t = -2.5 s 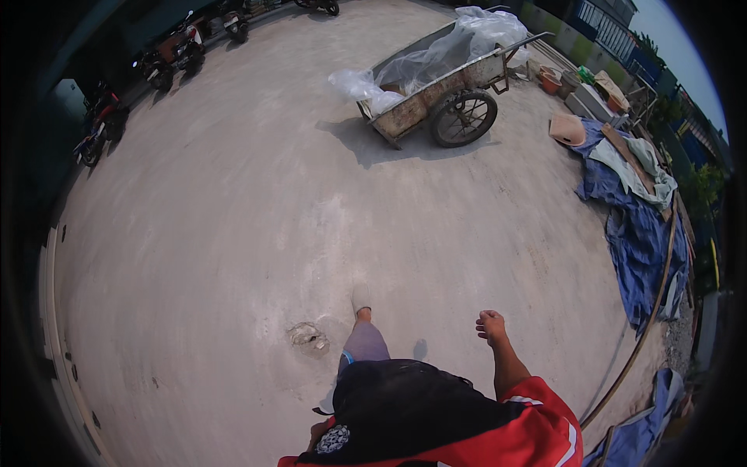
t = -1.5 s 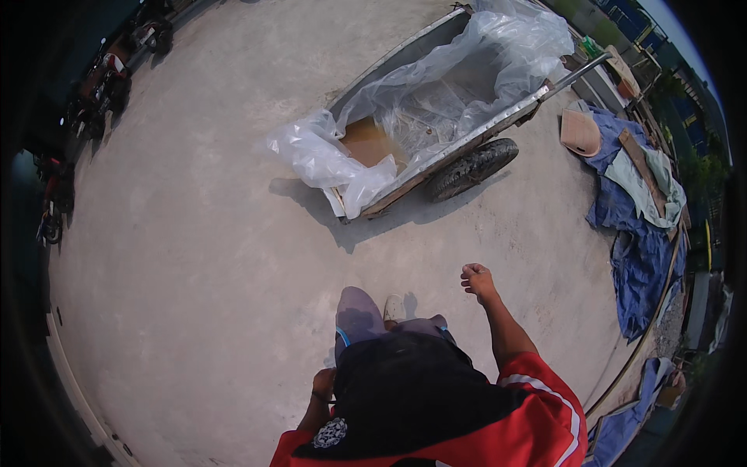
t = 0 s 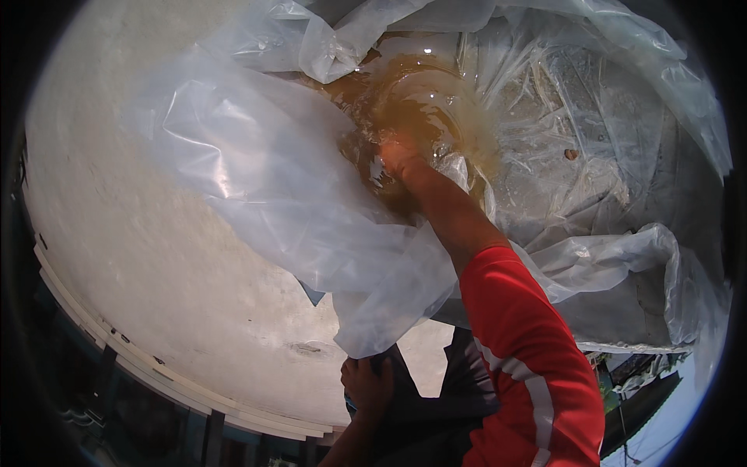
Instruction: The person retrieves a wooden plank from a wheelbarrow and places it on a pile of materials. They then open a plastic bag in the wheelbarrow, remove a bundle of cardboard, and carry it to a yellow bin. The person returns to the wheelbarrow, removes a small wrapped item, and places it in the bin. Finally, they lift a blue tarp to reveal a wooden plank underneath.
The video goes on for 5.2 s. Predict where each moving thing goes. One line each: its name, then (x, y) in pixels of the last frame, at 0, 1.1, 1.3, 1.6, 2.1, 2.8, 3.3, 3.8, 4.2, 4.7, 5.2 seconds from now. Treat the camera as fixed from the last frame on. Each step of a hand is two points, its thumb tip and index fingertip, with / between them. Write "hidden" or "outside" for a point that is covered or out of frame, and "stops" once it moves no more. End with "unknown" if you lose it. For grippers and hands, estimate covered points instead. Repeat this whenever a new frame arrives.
wad of wet brown cardboard with a green scrap: hidden (507, 147) (436, 89) hidden hidden hidden (379, 149) (511, 308) (516, 336) (605, 390) (640, 406)
left hand: (388, 362)/(369, 355) (388, 354)/(375, 347) (387, 352)/(374, 348) (381, 353)/(366, 346) (374, 354)/(355, 340) (366, 355)/(355, 352) (362, 354)/(350, 349) (421, 389)/(423, 317) (545, 352)/(538, 325) (652, 376)/(639, 362) (678, 403)/(679, 387)
right hand: (383, 153)/(381, 148) (528, 157)/(528, 150) (457, 99)/(455, 90) (381, 115)/(371, 94) (392, 208)/(399, 202) (352, 65)/(368, 71) (369, 124)/(368, 118) (638, 290)/(581, 269) (522, 315)/(517, 285) (641, 378)/(630, 370) (664, 389)/(668, 359)

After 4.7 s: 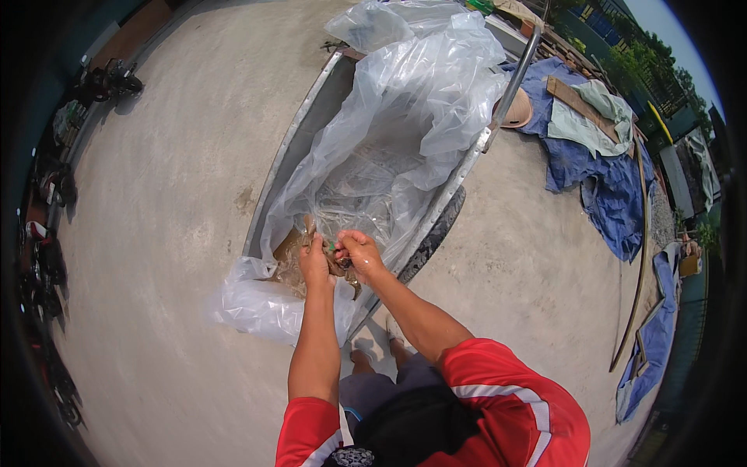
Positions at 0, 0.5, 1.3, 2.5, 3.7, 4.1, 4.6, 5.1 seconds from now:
wad of wet brown cardboard with a green scrap: (326, 252) (369, 229) (542, 309) outside hidden hidden hidden outside
left hand: (313, 235)/(315, 239) (359, 203)/(358, 205) (568, 290)/(558, 283) (535, 345)/(537, 339) (615, 401)/(611, 400) (632, 420)/(630, 417) (613, 436)/(610, 440) (652, 424)/(651, 422)
right hand: (339, 234)/(337, 240) (393, 205)/(390, 203) (552, 302)/(553, 295) outside outside (604, 460)/(603, 460) (631, 458)/(631, 458) outside

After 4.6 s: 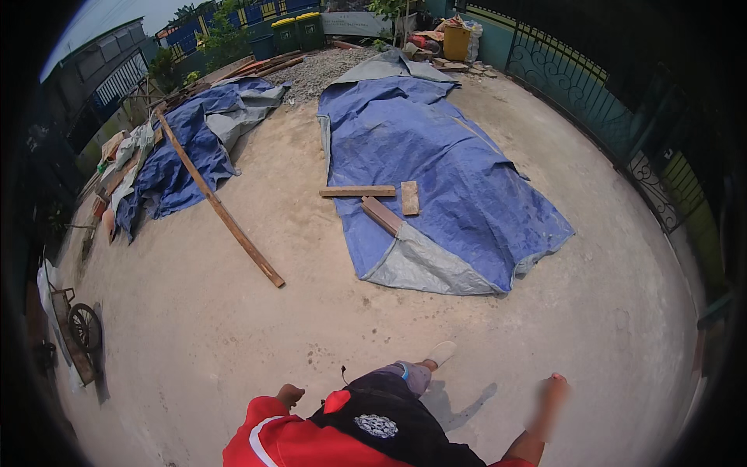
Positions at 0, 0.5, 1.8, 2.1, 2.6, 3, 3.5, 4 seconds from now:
wad of wet brown cardboard with a green scrap: hidden (528, 444) hidden (624, 171) (601, 143) (577, 108) (550, 75) (543, 85)
left hand: (304, 389)/(302, 398) (533, 238)/(526, 238) (578, 182)/(574, 187) (575, 180)/(572, 185) (560, 142)/(559, 146) (547, 104)/(545, 107) (540, 104)/(541, 108) (508, 71)/(507, 74)
right hand: (548, 371)/(549, 370) (541, 437)/(537, 439) (630, 259)/(627, 267) (623, 164)/(622, 167) (601, 141)/(600, 142) (595, 146)/(593, 147) (552, 75)/(551, 75) (542, 84)/(541, 85)

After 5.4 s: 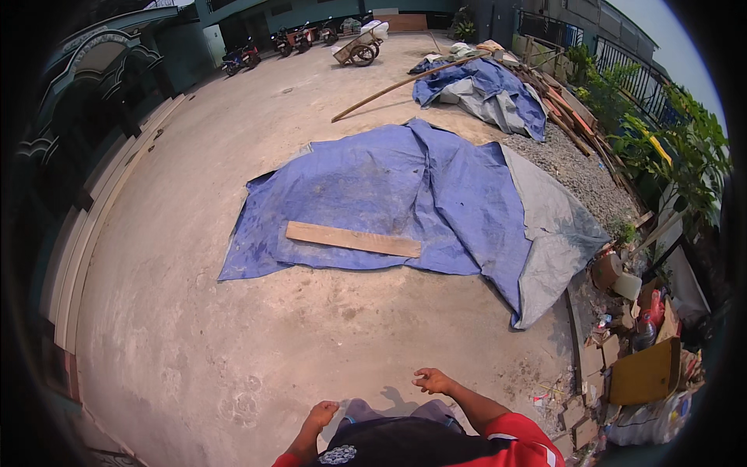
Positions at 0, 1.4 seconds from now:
left hand: (339, 404)/(338, 406) (186, 304)/(191, 311)
right hand: (417, 383)/(420, 376) (210, 223)/(215, 223)

